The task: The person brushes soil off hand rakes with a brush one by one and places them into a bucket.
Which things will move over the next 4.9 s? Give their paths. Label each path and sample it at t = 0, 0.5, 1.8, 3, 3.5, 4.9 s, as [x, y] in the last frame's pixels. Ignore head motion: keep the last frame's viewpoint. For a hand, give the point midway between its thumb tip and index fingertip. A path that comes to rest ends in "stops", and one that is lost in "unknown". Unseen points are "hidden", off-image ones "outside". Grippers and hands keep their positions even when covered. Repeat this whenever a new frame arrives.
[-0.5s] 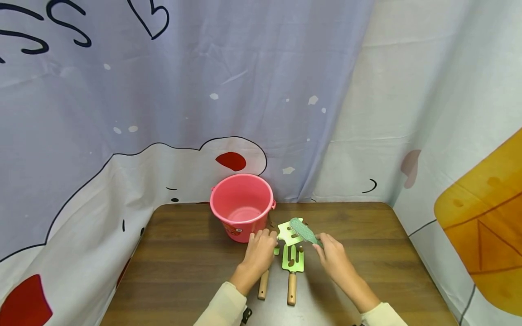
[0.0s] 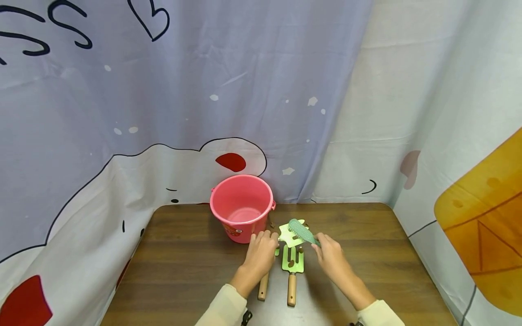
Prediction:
green scrub brush: [304, 234] [326, 232] [338, 240] stops
green garden fork with wooden handle: [284, 235] [281, 233] [242, 209] [236, 207] [240, 212] [239, 219]
left hand: [276, 241] [272, 240] [236, 217] [229, 210] [233, 210] [235, 214]
right hand: [312, 240] [331, 239] [343, 247] stops

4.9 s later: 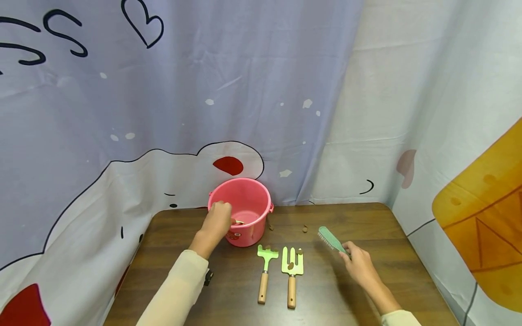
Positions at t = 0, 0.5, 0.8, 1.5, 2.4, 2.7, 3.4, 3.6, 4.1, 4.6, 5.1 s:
small green rake with wooden handle: [266, 268] [266, 268] [266, 268] [266, 268] [266, 268] [266, 268] [265, 267] [264, 266] [258, 263] [256, 262] [255, 260]
left hand: [233, 217] [231, 210] [238, 214] [259, 244] [263, 268] [264, 273] [260, 276] [257, 273] [251, 265] [249, 262] [247, 260]

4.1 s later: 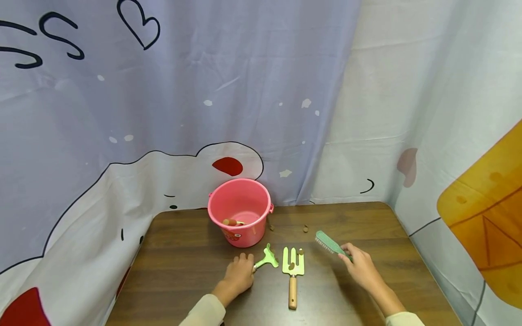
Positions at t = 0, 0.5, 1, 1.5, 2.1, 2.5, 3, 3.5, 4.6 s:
green scrub brush: [332, 244] [332, 246] [332, 246] [332, 246] [332, 245] [331, 243] [324, 239] [316, 230] [304, 234]
small green rake with wooden handle: [259, 264] [256, 263] [255, 261] [255, 259] [258, 251] [260, 246] [266, 236] [272, 232] [278, 231]
left hand: [252, 266] [250, 263] [248, 261] [250, 258] [250, 251] [252, 245] [256, 236] [259, 230] [269, 228]
right hand: [338, 250] [337, 251] [338, 252] [338, 252] [338, 251] [337, 249] [330, 244] [323, 237] [314, 240]

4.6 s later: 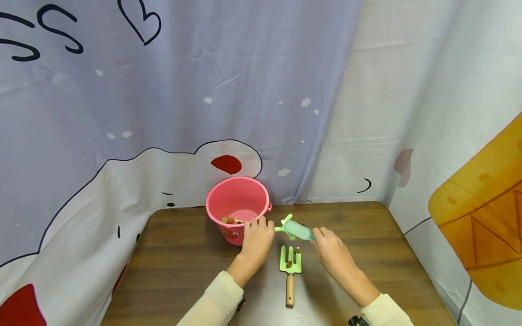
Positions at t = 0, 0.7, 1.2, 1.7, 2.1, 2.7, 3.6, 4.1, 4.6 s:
green scrub brush: [303, 233] [307, 233] [307, 234] [307, 234] [306, 233] [316, 230] [296, 236] [297, 236] [304, 232]
right hand: [312, 238] [317, 240] [317, 241] [316, 241] [316, 240] [325, 238] [305, 242] [309, 242] [312, 240]

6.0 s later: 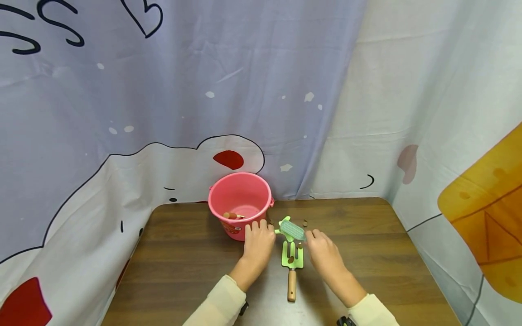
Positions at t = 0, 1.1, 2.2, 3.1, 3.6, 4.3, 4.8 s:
green scrub brush: [297, 233] [308, 227] [296, 234] [316, 229] [316, 227] [319, 226] [314, 225]
left hand: [267, 229] [263, 231] [266, 231] [262, 235] [266, 236] [272, 238] [274, 236]
right hand: [306, 238] [317, 234] [306, 238] [324, 234] [325, 233] [327, 231] [322, 231]

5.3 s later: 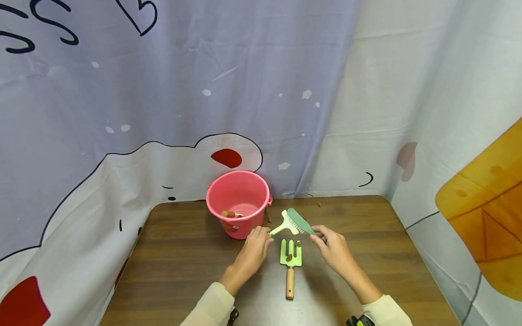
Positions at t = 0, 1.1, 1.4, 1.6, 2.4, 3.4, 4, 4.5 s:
green scrub brush: [303, 225] [309, 221] [306, 221] [308, 226] [326, 232] [330, 234] stops
small green rake with wooden handle: [276, 231] [279, 232] [281, 233] [281, 233] [253, 211] [229, 202] [231, 200] [235, 200]
left hand: [271, 234] [274, 235] [276, 236] [276, 235] [246, 218] [222, 208] [230, 210] [232, 210]
right hand: [309, 233] [315, 231] [312, 230] [313, 233] [331, 240] [336, 242] stops

